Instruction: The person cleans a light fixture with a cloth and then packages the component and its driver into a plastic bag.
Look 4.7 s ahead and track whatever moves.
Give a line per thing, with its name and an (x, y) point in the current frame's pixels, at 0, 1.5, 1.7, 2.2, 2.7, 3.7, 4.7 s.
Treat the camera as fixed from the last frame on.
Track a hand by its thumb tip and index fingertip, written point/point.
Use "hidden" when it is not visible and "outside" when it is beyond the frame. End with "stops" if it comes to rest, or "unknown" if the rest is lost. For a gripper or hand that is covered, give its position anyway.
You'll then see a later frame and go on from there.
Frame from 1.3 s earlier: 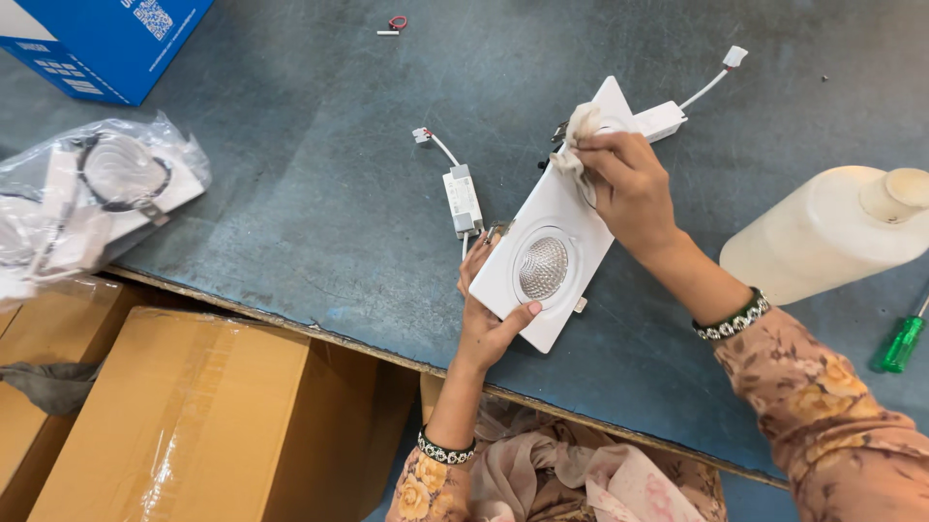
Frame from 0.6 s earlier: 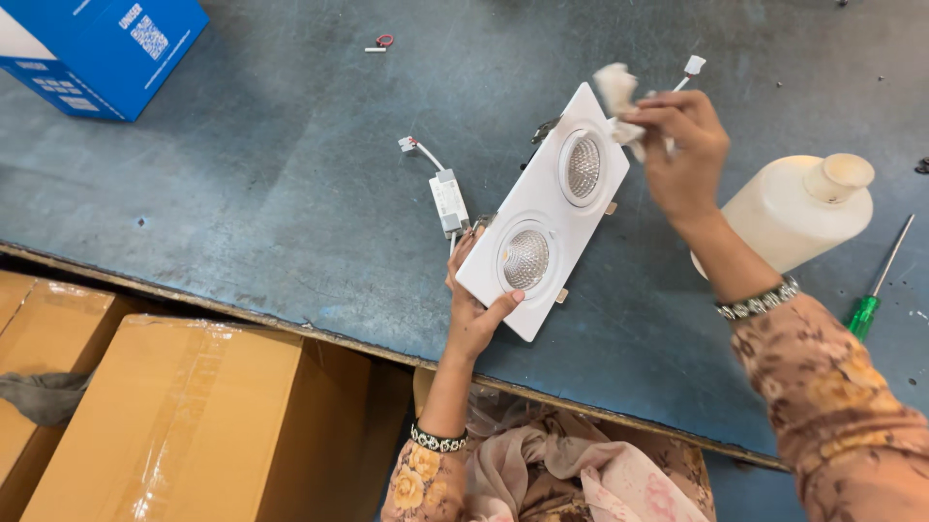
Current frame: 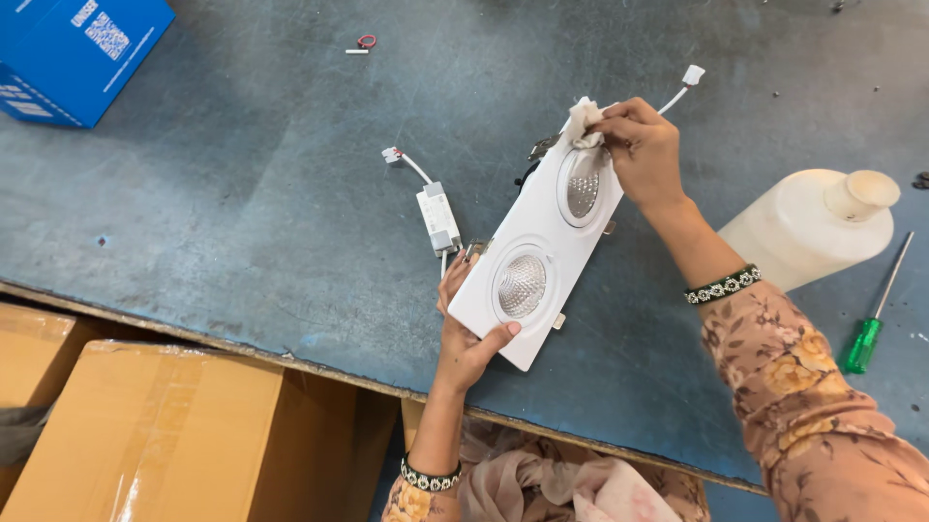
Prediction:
off-white cleaning cloth: (584, 123) (586, 111) (585, 92) (561, 107) (624, 146) (567, 241) (472, 354)
left hand: (517, 328)/(484, 267) (510, 329)/(478, 270) (511, 327)/(478, 267) (515, 326)/(480, 268) (516, 330)/(481, 270) (512, 330)/(481, 269) (429, 330)/(460, 270)
right hand: (607, 132)/(591, 121) (612, 134)/(597, 124) (602, 130)/(583, 115) (581, 135)/(567, 128) (617, 179)/(609, 169) (575, 255)/(563, 241) (493, 367)/(479, 367)

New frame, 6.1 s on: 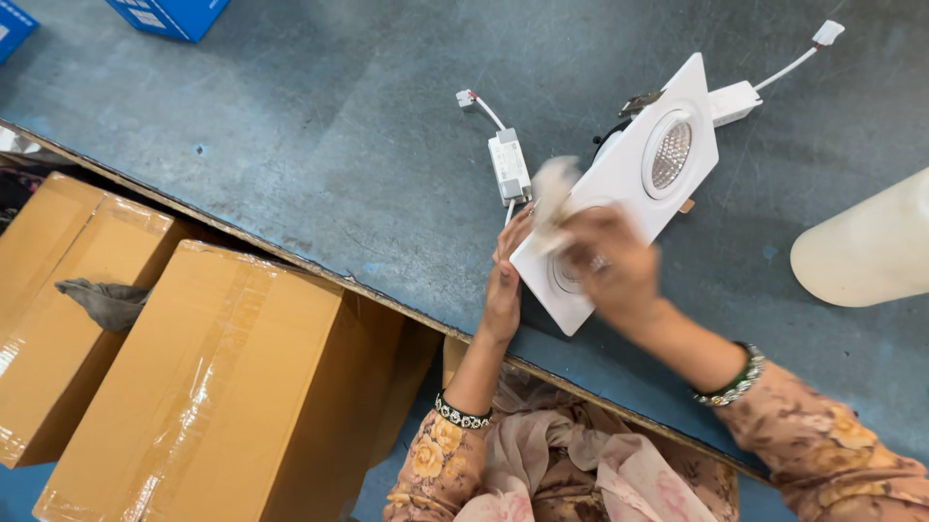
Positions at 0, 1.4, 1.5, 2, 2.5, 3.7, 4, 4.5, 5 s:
off-white cleaning cloth: (552, 203) (537, 218) (527, 284) (549, 318) (628, 265) (568, 232) (550, 243) (627, 194) (566, 227)
left hand: (506, 263)/(546, 220) (489, 254)/(522, 211) (492, 257)/(533, 214) (484, 255)/(533, 212) (518, 265)/(529, 214) (529, 259)/(540, 219) stops
right hand: (570, 251)/(570, 236) (551, 243)/(542, 236) (540, 285)/(532, 277) (568, 332)/(556, 317) (665, 268)/(654, 256) (585, 226)/(580, 214) (566, 246)/(564, 237) (639, 191)/(641, 177) (582, 240)/(562, 224)

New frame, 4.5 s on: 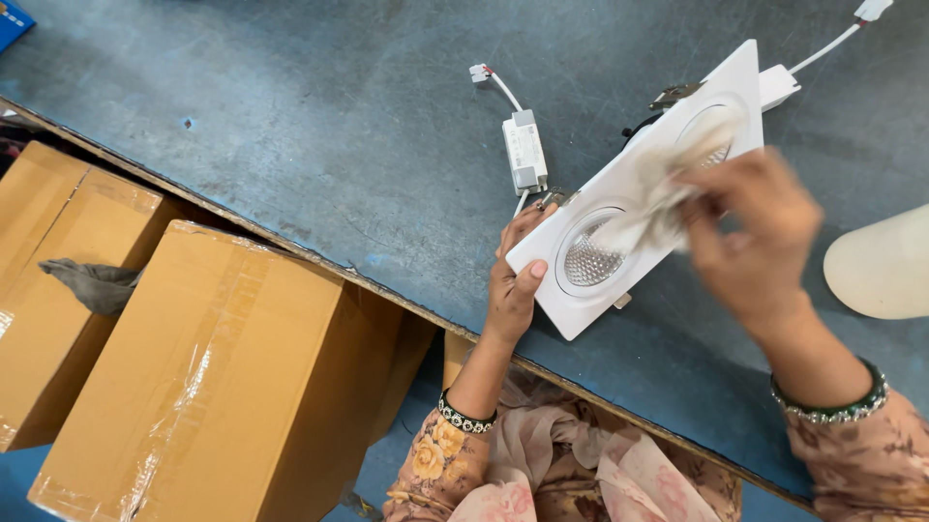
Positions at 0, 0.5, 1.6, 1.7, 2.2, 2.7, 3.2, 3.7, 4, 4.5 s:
white twin-lamp light fixture: (639, 193) (644, 191) (649, 201) (652, 196) (658, 193) (659, 195) (664, 206) stops
off-white cleaning cloth: (662, 200) (590, 233) (697, 212) (673, 215) (624, 262) (584, 263) (613, 285) (658, 276) (623, 310) (658, 298)
right hand: (676, 197)/(680, 183) (607, 247)/(587, 229) (721, 253)/(716, 239) (700, 257)/(696, 248) (639, 278)/(620, 260) (589, 272)/(582, 258) (636, 298)/(607, 282) (683, 284)/(669, 266) (629, 310)/(609, 298) (671, 289)/(654, 275)

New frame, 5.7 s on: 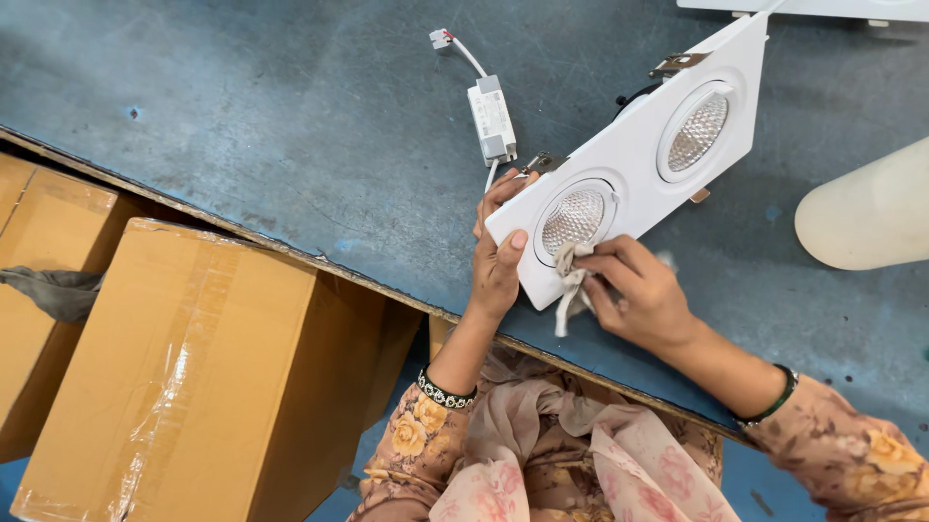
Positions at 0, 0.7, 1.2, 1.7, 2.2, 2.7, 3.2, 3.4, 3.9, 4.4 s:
white twin-lamp light fixture: (633, 173) (632, 176) (636, 176) (638, 180) (628, 170) (635, 175) (697, 232) (748, 266) (764, 217) (677, 250)
off-white cleaning cloth: (572, 276) (589, 266) (550, 257) (641, 259) outside outside outside stops
white LED driver with cable: (492, 120) (492, 120) (492, 120) (492, 120) (492, 120) (492, 120) (500, 226) (536, 339) (628, 419) (623, 409)
left hand: (523, 235)/(536, 184) (525, 237)/(536, 187) (525, 237)/(534, 186) (527, 238)/(533, 192) (508, 232)/(513, 181) (518, 234)/(521, 187) (633, 404)/(625, 291) (600, 405)/(599, 332) (611, 453)/(601, 389) (635, 461)/(620, 405)
right hand: (588, 281)/(581, 265) (599, 250)/(610, 244) (553, 253)/(561, 246) (672, 248)/(670, 235) outside outside (741, 375)/(835, 311) (698, 423)/(801, 349) (835, 310)/(800, 304) (789, 308)/(753, 278)

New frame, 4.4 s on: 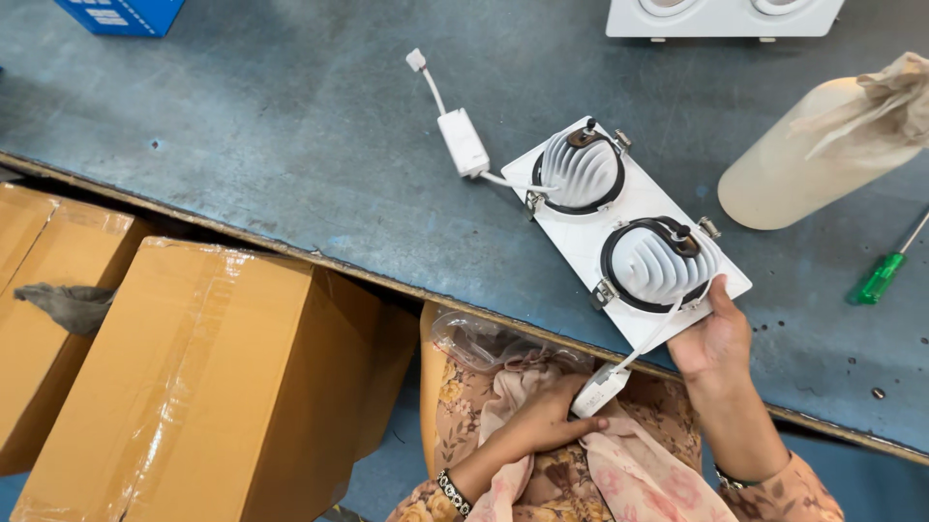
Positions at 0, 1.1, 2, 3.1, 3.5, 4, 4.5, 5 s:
white LED driver with cable: (599, 390) (657, 213) (627, 212) (630, 224) (641, 225) (637, 220) (643, 223) (634, 224)
white LED driver with cable: (463, 142) (463, 142) (461, 119) (604, 190) (622, 187) (629, 194) (635, 197) (626, 194)
left hand: (608, 425)/(594, 380) (648, 215)/(634, 180) (463, 99)/(445, 75) (585, 223)/(598, 167) (620, 235)/(627, 189) (612, 255)/(596, 201) (634, 238)/(622, 199) (623, 236)/(613, 198)
right hand: (721, 272)/(693, 253) (697, 314)/(717, 271) (695, 311)/(715, 269) (653, 225)/(647, 198) (673, 226)/(666, 206) (685, 213)/(669, 204) (664, 233)/(672, 199) (655, 236)/(665, 208)

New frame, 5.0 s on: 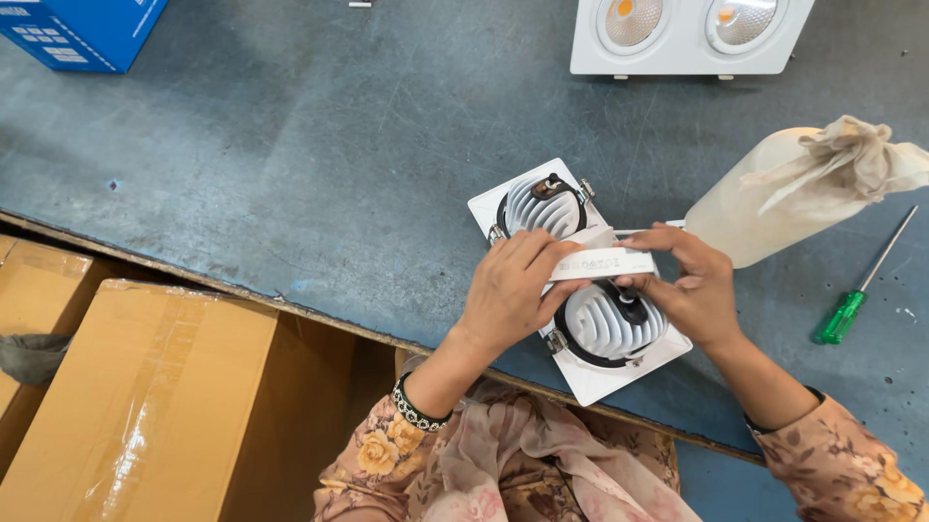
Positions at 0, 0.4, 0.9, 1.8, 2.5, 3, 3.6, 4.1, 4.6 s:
white LED driver with cable: (602, 264) (604, 257) (613, 246) (638, 257) (604, 260) stops
white LED driver with cable: (589, 241) (600, 273) (553, 282) (587, 248) stops
clear plastic bag: (441, 385) (441, 385) (441, 385) (441, 385) (441, 385) (441, 385) (451, 384) (458, 386) (463, 407)
left hand: (589, 283)/(577, 245) (588, 281)/(572, 242) (545, 302)/(534, 262) (556, 290)/(551, 248) (514, 285)/(516, 261) (557, 431)/(566, 423) (483, 384)/(476, 376) (451, 366)/(449, 359) (480, 433)/(469, 431)
right hand: (623, 276)/(631, 248) (635, 262)/(630, 238) (648, 256)/(647, 231) (670, 280)/(672, 238) (646, 272)/(644, 228) (651, 449)/(626, 430) (585, 483)/(572, 467) (482, 386)/(496, 349) (482, 410)/(492, 357)

